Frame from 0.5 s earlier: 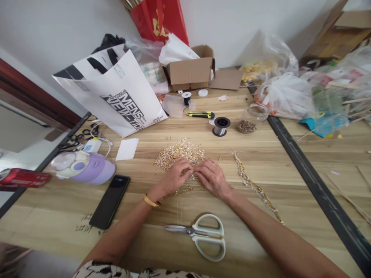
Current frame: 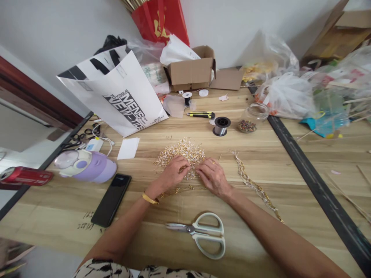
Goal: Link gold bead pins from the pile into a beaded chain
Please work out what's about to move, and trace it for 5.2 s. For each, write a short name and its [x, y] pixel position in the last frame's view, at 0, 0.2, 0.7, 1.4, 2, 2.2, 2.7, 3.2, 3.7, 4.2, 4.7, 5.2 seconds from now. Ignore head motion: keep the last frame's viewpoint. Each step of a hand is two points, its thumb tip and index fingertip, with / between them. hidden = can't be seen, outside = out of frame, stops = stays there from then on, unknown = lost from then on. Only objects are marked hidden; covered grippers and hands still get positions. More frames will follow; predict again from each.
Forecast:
gold bead pin: [195, 169] [198, 165] [199, 162] [200, 162] [200, 162] [200, 162] [199, 162] [199, 163] [199, 163] [199, 163] [198, 165] [196, 168]
left hand: [191, 168]/[190, 172] [184, 163]/[186, 164] [185, 161]/[186, 164] [182, 162]/[182, 165] [185, 162]/[185, 164] [184, 162]/[183, 165] [181, 159]/[184, 160] [185, 162]/[187, 164] [183, 160]/[184, 162] [185, 164]/[183, 167] [185, 163]/[185, 166] [184, 160]/[184, 163]
right hand: [197, 171]/[195, 172] [200, 167]/[198, 168] [202, 164]/[201, 166] [202, 164]/[201, 165] [202, 164]/[201, 165] [202, 164]/[201, 165] [202, 164]/[201, 165] [202, 164]/[201, 166] [201, 164]/[200, 166] [201, 165]/[200, 166] [200, 167]/[198, 168] [198, 169]/[196, 170]

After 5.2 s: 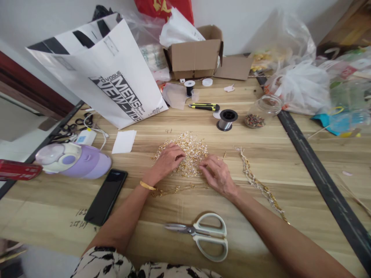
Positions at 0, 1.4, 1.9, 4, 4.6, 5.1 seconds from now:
gold bead pin: [199, 166] [196, 171] [191, 174] [211, 155] [209, 157] [207, 157]
right hand: [201, 167]/[199, 168] [198, 173]/[195, 173] [195, 177]/[193, 179] [213, 157]/[212, 158] [210, 159]/[210, 161] [208, 160]/[208, 161]

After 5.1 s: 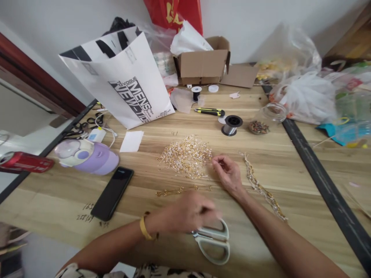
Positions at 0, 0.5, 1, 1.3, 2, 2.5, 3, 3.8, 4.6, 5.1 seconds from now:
gold bead pin: [212, 160] [212, 159] [212, 159] [217, 156] [224, 154] [222, 154] [219, 156] [217, 157] stops
left hand: [221, 215]/[202, 222] [179, 165]/[179, 168] [181, 160]/[180, 163] [180, 158]/[179, 163] [196, 167]/[193, 170] [197, 165]/[195, 169] [195, 163]/[200, 164] [193, 161]/[194, 164] [193, 160]/[195, 161] [192, 158]/[191, 160]
right hand: [213, 162]/[212, 164] [213, 163]/[212, 164] [213, 162]/[212, 164] [218, 158]/[218, 160] [225, 153]/[225, 157] [224, 153]/[223, 156] [219, 157]/[219, 160] [217, 158]/[218, 160] stops

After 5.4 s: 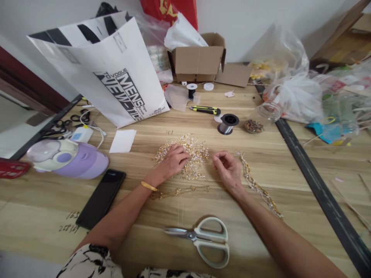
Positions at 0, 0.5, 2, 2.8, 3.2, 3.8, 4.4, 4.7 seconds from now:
gold bead pin: [213, 157] [213, 157] [212, 157] [212, 157] [212, 157] [212, 158] [204, 168] [193, 180]
left hand: [189, 158]/[191, 160] [186, 157]/[190, 159] [185, 162]/[183, 164] [191, 170]/[188, 174] [192, 170]/[188, 173] [191, 170]/[190, 173] [193, 171]/[190, 173] [194, 163]/[192, 165]
right hand: [214, 158]/[214, 160] [213, 158]/[213, 160] [212, 159]/[212, 160] [212, 158]/[212, 160] [212, 158]/[212, 161] [213, 158]/[212, 161] [206, 170]/[204, 171] [198, 184]/[194, 184]

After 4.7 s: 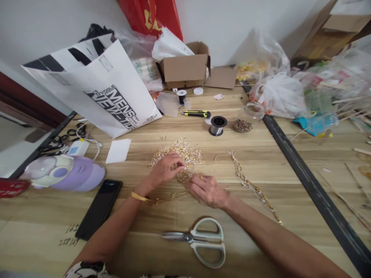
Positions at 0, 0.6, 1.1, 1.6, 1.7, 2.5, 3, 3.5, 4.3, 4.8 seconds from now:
gold bead pin: [185, 183] [187, 178] [189, 175] stops
left hand: [185, 167]/[184, 169] [191, 175]/[189, 176] [190, 172]/[187, 177] [190, 172]/[188, 175] [190, 173]/[188, 174] stops
right hand: [191, 187]/[187, 187] [189, 188]/[186, 188] [193, 180]/[191, 179] stops

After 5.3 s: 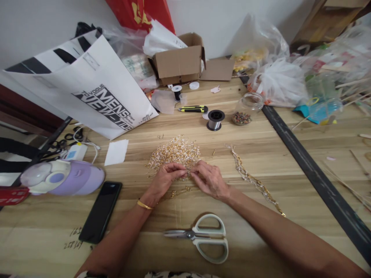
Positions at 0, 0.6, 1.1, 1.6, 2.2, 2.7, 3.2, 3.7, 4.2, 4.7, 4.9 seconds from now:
gold bead pin: [188, 170] [188, 170] [188, 170] [197, 161] [201, 156] [204, 154] [204, 154] [203, 157] [190, 171] stops
thin gold beaded chain: [179, 192] [179, 192] [179, 192] [179, 192] [179, 192] [179, 192] [179, 192] [189, 191] [181, 189] [186, 186] [186, 186]
left hand: [188, 173]/[186, 170] [187, 172]/[185, 170] [187, 172]/[185, 170] [188, 172]/[187, 172] [208, 197]/[208, 198] [215, 193]/[212, 194] [214, 192]/[212, 193] [204, 177]/[202, 180] [185, 167]/[182, 170] [187, 169]/[186, 172] [187, 170]/[186, 173]
right hand: [192, 175]/[191, 175] [192, 175]/[191, 175] [192, 175]/[191, 175] [198, 162]/[198, 165] [201, 157]/[202, 161] [204, 155]/[204, 158] [205, 155]/[204, 157] [203, 157]/[203, 160] [193, 172]/[192, 174] stops

